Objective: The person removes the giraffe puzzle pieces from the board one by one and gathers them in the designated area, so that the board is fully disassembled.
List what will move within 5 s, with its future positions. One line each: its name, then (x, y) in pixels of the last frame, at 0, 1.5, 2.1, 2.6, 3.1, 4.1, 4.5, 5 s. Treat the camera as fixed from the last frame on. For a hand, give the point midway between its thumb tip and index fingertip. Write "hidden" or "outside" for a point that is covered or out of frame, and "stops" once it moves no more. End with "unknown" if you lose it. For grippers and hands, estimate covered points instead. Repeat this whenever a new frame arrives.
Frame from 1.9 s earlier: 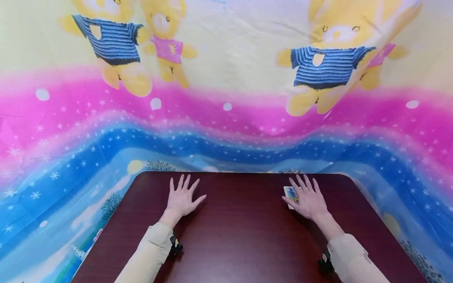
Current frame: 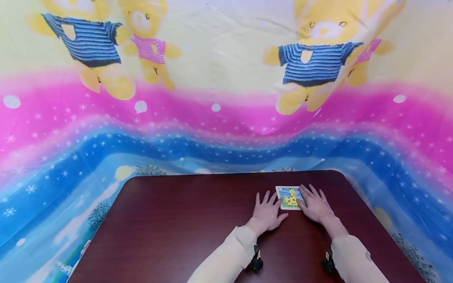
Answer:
wooden giraffe puzzle board: (290, 198) (257, 216) (244, 216) (224, 215) (213, 216) stops
blue and white corner puzzle piece: (282, 191) (249, 208) (236, 209) (216, 208) (205, 210) stops
blue puzzle piece with yellow giraffe head: (290, 191) (257, 208) (244, 208) (224, 207) (213, 208) hidden hidden hidden
blue corner puzzle piece with red spot: hidden (265, 208) (252, 208) (232, 206) (221, 207) hidden hidden hidden
blue, green and yellow edge puzzle piece: (284, 198) (250, 217) (236, 217) (217, 216) (205, 217) stops
yellow giraffe body puzzle piece: (291, 198) (257, 216) (244, 217) (224, 216) (213, 217) stops
left hand: (288, 207) (250, 215) (237, 214) (215, 215) (204, 217) stops
right hand: (301, 195) (268, 215) (257, 215) (237, 214) (227, 214) (209, 208) stops

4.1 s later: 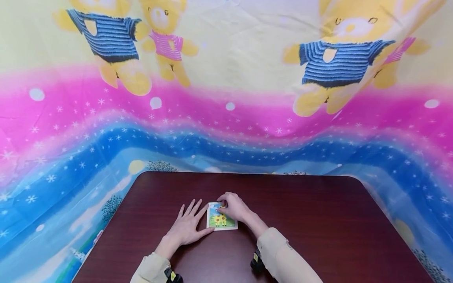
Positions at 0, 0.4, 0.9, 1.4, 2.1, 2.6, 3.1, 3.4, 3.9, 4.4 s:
blue and white corner puzzle piece: (214, 208) (215, 208) (214, 208) (215, 208) (216, 207) (216, 207) (217, 207) (217, 205) (225, 199) (252, 195)
right hand: (218, 207) (216, 208) (216, 209) (215, 209) (215, 207) (214, 209) (214, 210) (217, 207) (227, 200) (254, 196)

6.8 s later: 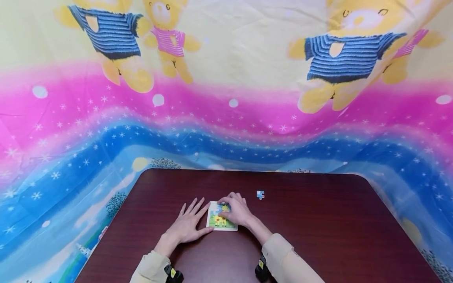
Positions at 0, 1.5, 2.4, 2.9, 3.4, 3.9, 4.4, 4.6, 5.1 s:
blue puzzle piece with yellow giraffe head: (223, 208) (223, 206) (243, 196) (284, 189) (297, 193) (295, 194) stops
right hand: (220, 211) (223, 207) (246, 196) (288, 188) (303, 193) (300, 195) (296, 193) (283, 194) (242, 203)

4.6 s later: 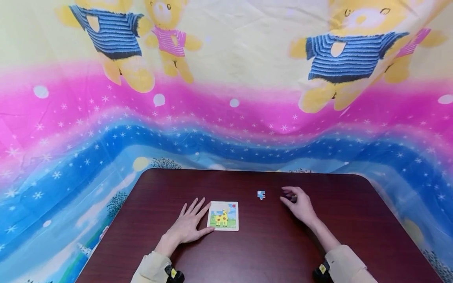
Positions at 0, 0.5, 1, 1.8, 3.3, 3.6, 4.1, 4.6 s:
blue corner puzzle piece with red spot: (232, 207) (232, 207) (232, 207) (232, 208) (231, 208) (233, 209) (257, 198) (303, 193)
right hand: (284, 194) (242, 203) (231, 211) (231, 212) (232, 209) (234, 210) (259, 199) (305, 193)

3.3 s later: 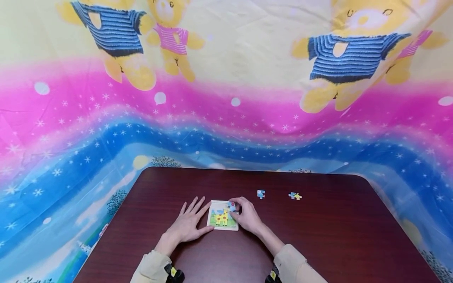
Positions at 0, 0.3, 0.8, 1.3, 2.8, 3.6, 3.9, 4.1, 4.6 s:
blue corner puzzle piece with red spot: (231, 207) (233, 208) (257, 197) (303, 192) hidden (332, 200) stops
right hand: (232, 208) (234, 209) (259, 198) (305, 192) (311, 194) (228, 213) (220, 215) stops

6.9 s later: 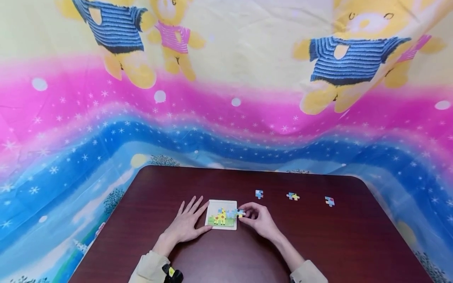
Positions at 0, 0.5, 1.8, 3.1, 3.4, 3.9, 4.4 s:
blue, green and yellow edge puzzle piece: (239, 213) (261, 216) hidden (261, 220) (261, 220) (261, 220) hidden
yellow giraffe body puzzle piece: (222, 215) (222, 215) (222, 215) (221, 213) (221, 213) (221, 214) (237, 207)
right hand: (242, 216) (263, 219) (240, 214) (222, 214) (220, 214) (219, 216) (237, 208)

